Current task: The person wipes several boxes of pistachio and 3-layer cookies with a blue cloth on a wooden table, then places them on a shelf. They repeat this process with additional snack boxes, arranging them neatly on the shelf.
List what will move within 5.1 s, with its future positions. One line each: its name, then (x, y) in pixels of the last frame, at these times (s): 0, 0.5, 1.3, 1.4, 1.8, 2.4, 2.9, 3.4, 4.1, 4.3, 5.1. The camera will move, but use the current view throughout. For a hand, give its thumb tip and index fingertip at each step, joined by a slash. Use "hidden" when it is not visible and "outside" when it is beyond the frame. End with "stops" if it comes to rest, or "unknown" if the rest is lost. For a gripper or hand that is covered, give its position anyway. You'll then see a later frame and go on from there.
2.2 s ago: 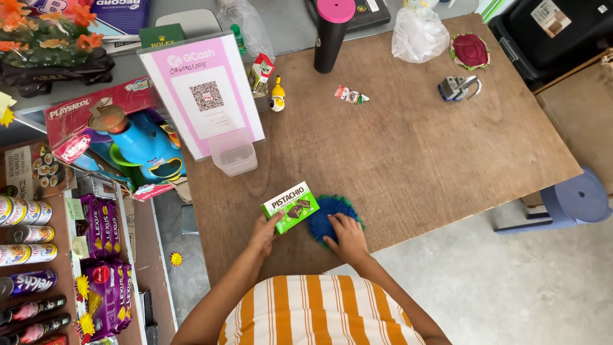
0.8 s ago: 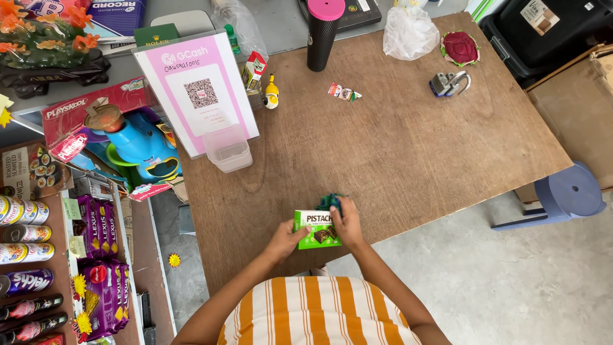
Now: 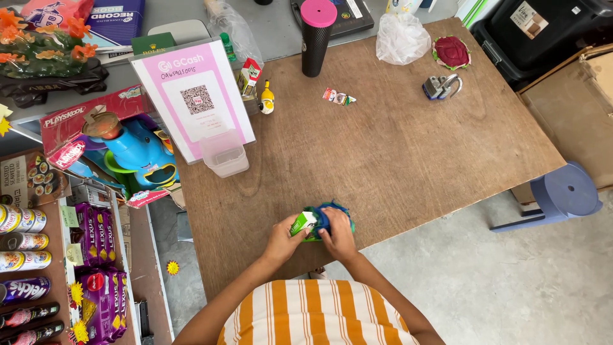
green and white pistachio chocolate box: (307, 225) (310, 228) (297, 209) (292, 208) (302, 209) (308, 215) (269, 212) (260, 256) outside outside outside
round blue cloth with green trim: (332, 218) (340, 221) (321, 201) (318, 206) (323, 207) (338, 215) (320, 211) (309, 217) (309, 217) hidden hidden
left hand: (308, 230)/(305, 218) (305, 235)/(296, 221) (291, 214)/(290, 210) (291, 213)/(290, 209) (295, 214)/(295, 209) (294, 216)/(292, 211) (254, 225)/(254, 223) (240, 277)/(235, 266) outside outside outside
right hand: (320, 230)/(323, 211) (329, 225)/(329, 213) (308, 222)/(315, 196) (299, 229)/(304, 202) (319, 219)/(327, 192) (338, 205)/(339, 206) (312, 213)/(312, 193) (273, 241)/(265, 232) outside outside outside

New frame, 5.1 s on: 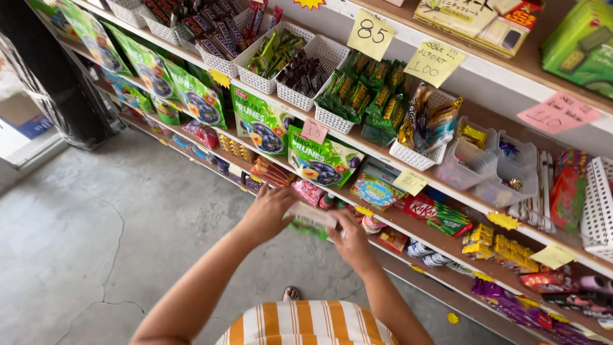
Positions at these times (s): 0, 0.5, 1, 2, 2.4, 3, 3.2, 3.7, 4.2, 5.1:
green and white pistachio chocolate box: (310, 220) (333, 78) outside outside outside outside outside outside outside hidden
white 3 Layer cookie box: hidden outside outside outside outside outside outside outside (468, 54) outside
left hand: (292, 219)/(296, 198) (288, 47)/(300, 26) outside outside outside outside outside outside (380, 45)/outside outside
right hand: (325, 227)/(330, 214) (334, 66)/(346, 47) outside outside outside outside outside outside (436, 67)/(510, 60) outside

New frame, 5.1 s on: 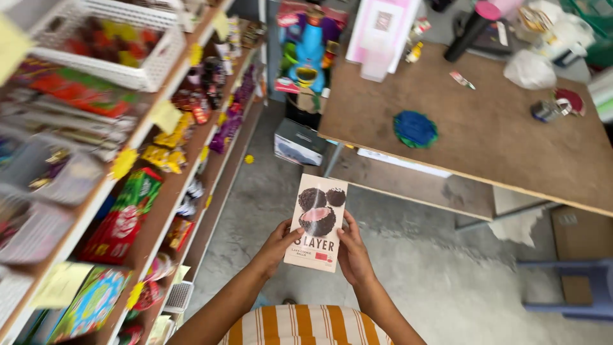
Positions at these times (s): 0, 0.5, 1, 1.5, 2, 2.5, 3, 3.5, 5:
round blue cloth with green trim: (415, 128) (415, 128) (415, 128) (418, 126) (413, 126) (390, 105) (383, 123) (389, 125) (395, 82)
white 3 Layer cookie box: (317, 222) (346, 169) (364, 133) (379, 124) (380, 126) (379, 126) (384, 113) (383, 119) (413, 61)
left hand: (302, 229)/(299, 220) (337, 166)/(334, 171) (357, 128)/(350, 132) (374, 121)/(367, 123) (370, 124)/(364, 124) (369, 125)/(367, 116) (367, 119)/(368, 111) (373, 120)/(370, 118) (392, 79)/(395, 51)
right hand: (340, 230)/(341, 211) (374, 180)/(379, 174) (392, 138)/(402, 135) (413, 130)/(423, 113) (417, 118)/(422, 116) (383, 97)/(390, 80) (379, 122)/(385, 103) (390, 115)/(406, 107) (389, 84)/(392, 70)

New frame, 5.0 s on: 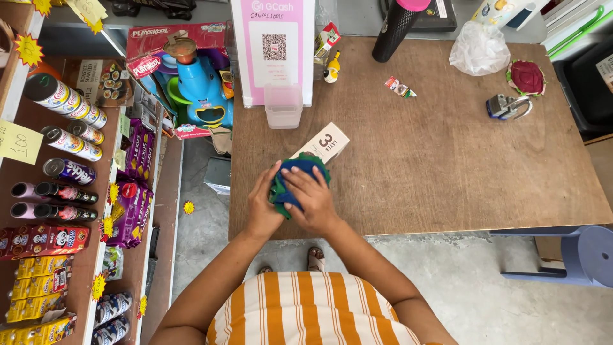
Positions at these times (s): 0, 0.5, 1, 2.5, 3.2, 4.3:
round blue cloth with green trim: (299, 182) (301, 183) (347, 160) (317, 197) (319, 193) hidden
white 3 Layer cookie box: (314, 155) (308, 150) (312, 160) (287, 202) (248, 230) outside
left hand: (290, 194)/(279, 161) (279, 179)/(271, 161) (284, 188)/(290, 173) (286, 214)/(276, 189) (231, 223)/(222, 206) outside
right hand: (287, 204)/(286, 181) (291, 201)/(293, 175) (344, 166)/(347, 146) (321, 210)/(315, 187) (279, 198)/(270, 184) outside

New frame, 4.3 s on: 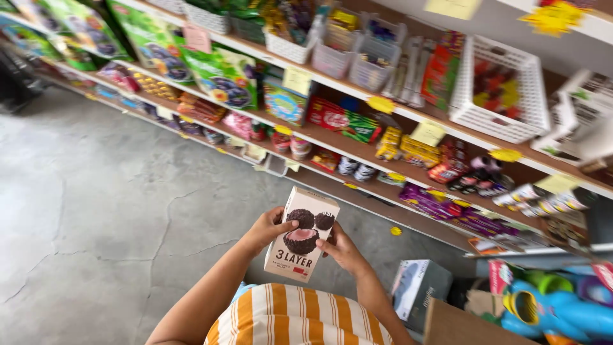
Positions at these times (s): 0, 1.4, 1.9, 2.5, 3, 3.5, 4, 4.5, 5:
white 3 Layer cookie box: (302, 234) outside outside outside outside stops
left hand: (296, 225)/(296, 215) outside outside outside outside outside outside outside outside
right hand: (318, 242)/(321, 219) outside outside outside outside outside outside outside outside

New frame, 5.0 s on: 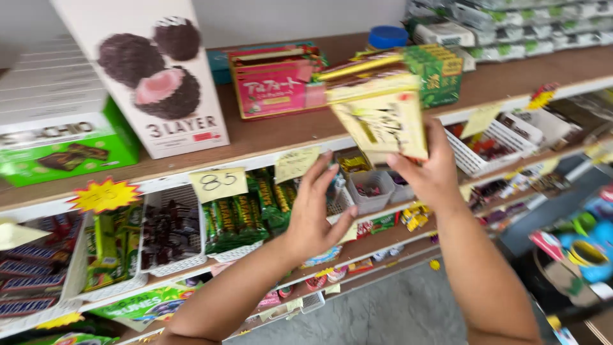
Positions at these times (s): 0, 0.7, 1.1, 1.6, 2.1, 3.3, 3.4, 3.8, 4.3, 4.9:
cream Alfort chocolate box: (382, 121) (568, 328) outside outside outside outside outside outside outside outside
dark purple-brown Alfort chocolate box: (370, 78) outside outside outside outside outside stops
brown Alfort chocolate box: (365, 67) (530, 304) outside outside outside outside outside outside outside outside
left hand: (353, 204)/(332, 165) (528, 324)/(525, 319) outside outside outside outside outside outside outside outside
right hand: (383, 156)/(402, 119) outside/(533, 335) outside outside outside outside outside outside outside outside

